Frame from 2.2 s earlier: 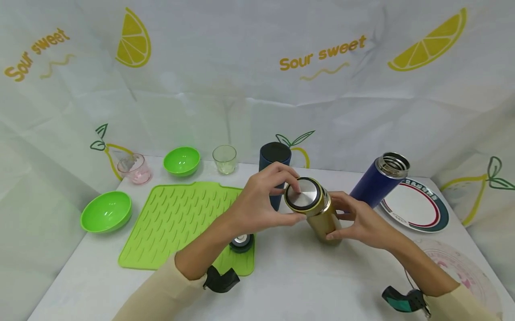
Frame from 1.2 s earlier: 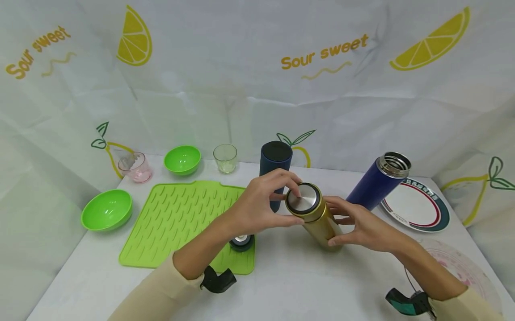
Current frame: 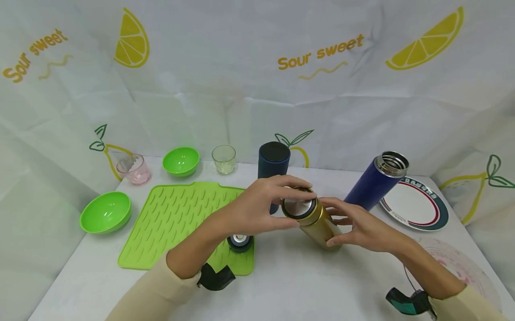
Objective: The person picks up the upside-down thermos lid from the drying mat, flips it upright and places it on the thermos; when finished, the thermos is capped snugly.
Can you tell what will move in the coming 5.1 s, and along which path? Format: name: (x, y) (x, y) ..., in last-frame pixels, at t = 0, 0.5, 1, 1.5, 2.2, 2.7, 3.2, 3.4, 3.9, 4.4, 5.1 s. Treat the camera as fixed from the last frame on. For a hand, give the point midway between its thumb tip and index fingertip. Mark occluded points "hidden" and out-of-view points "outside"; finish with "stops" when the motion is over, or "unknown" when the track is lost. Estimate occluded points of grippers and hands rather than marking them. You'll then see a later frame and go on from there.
gold thermos lid with steel top: (300, 205) (299, 204) (299, 208) (298, 207) (296, 209) (296, 207) (295, 209) (295, 212) (291, 207) (290, 209) (294, 208)

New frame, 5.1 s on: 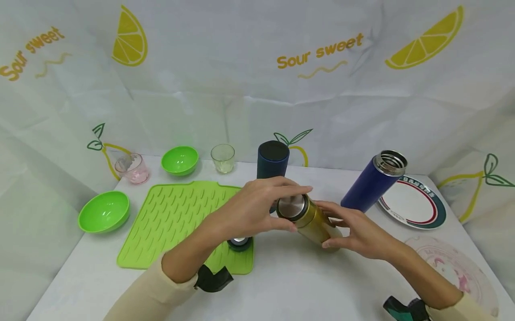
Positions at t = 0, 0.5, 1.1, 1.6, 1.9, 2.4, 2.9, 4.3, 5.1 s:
gold thermos lid with steel top: (294, 207) (318, 181) (327, 158) stops
gold thermos body: (318, 228) (321, 211) (316, 189) (315, 186) stops
blue thermos lid with black top: (239, 242) (239, 242) (239, 242) (239, 242) (238, 236) (238, 236) (240, 235) (291, 210) (289, 207)
left hand: (310, 213) (275, 209) (249, 223) (247, 235) (248, 238) (248, 239) (248, 237) (290, 215) (289, 203)
right hand: (323, 225) (331, 207) (327, 187) (327, 185) (327, 185) (328, 185) (333, 189) (304, 211) (305, 216)

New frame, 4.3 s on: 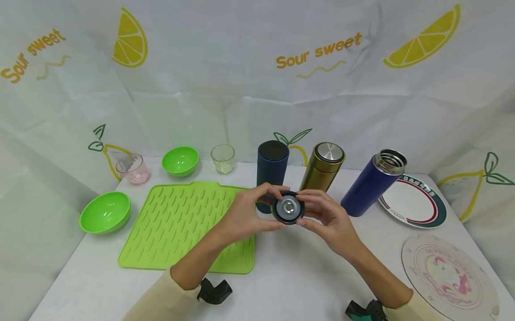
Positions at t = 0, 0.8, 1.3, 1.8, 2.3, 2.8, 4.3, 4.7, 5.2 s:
blue thermos lid with black top: (288, 208) (287, 205) (288, 206) (288, 207) (289, 204) (287, 206) (272, 213) (269, 215) (269, 217)
left hand: (289, 214) (288, 203) (291, 209) (291, 208) (290, 212) (292, 219) (275, 224) (273, 226) (272, 227)
right hand: (304, 211) (304, 215) (306, 208) (305, 214) (304, 216) (302, 217) (397, 200) (396, 185) (382, 186)

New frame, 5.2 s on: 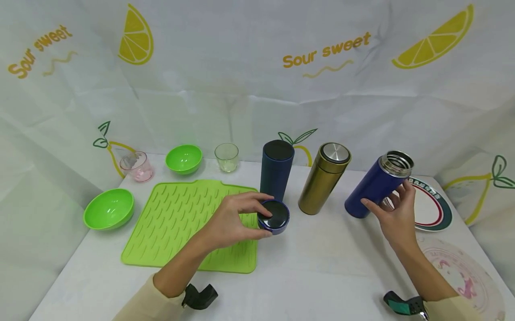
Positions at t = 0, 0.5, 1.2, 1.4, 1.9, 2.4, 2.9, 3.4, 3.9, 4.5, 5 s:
blue thermos lid with black top: (274, 217) (271, 212) (274, 207) (280, 202) (301, 198) (308, 204) (306, 203) (306, 204) (305, 206) stops
royal blue thermos body: (379, 185) (378, 188) (363, 208) (354, 211) (335, 219) (331, 229) stops
left hand: (276, 227) (275, 223) (280, 216) (285, 211) (303, 209) (312, 215) (309, 214) (311, 212) (321, 213) (321, 211) (319, 217)
right hand: (388, 187) (387, 190) (372, 213) (364, 217) (344, 221) (334, 225) stops

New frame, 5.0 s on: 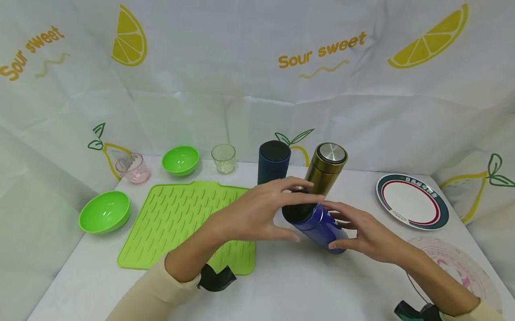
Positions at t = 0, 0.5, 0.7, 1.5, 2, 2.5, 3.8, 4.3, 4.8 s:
blue thermos lid with black top: (301, 210) (296, 207) (295, 210) (298, 212) (293, 205) (293, 203) (291, 207) (292, 208) (326, 209)
left hand: (316, 218) (311, 213) (308, 215) (312, 218) (308, 210) (307, 211) (308, 220) (309, 220) (301, 214)
right hand: (329, 225) (328, 225) (327, 226) (328, 227) (326, 224) (326, 223) (324, 226) (324, 226) (343, 229)

